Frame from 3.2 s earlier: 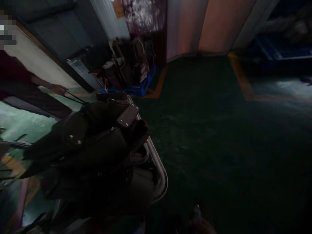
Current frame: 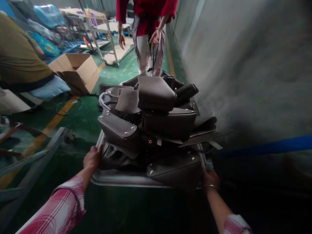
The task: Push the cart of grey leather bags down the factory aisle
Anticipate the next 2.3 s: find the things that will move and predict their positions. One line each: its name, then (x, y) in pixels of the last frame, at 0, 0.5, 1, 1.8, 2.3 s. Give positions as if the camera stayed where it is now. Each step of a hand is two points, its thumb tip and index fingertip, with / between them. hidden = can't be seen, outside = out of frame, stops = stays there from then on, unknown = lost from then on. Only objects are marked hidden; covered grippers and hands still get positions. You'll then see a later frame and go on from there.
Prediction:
small grey plastic bottle: (209, 166) (210, 165) (215, 162) (225, 168) (225, 170)
left hand: (102, 145)/(98, 152) (98, 144)/(95, 152) (100, 140)/(97, 148) (95, 165)/(95, 161) (85, 168)/(92, 158)
right hand: (203, 164)/(205, 167) (203, 163)/(206, 167) (208, 159)/(211, 164) (218, 163)/(215, 169) (218, 164)/(218, 170)

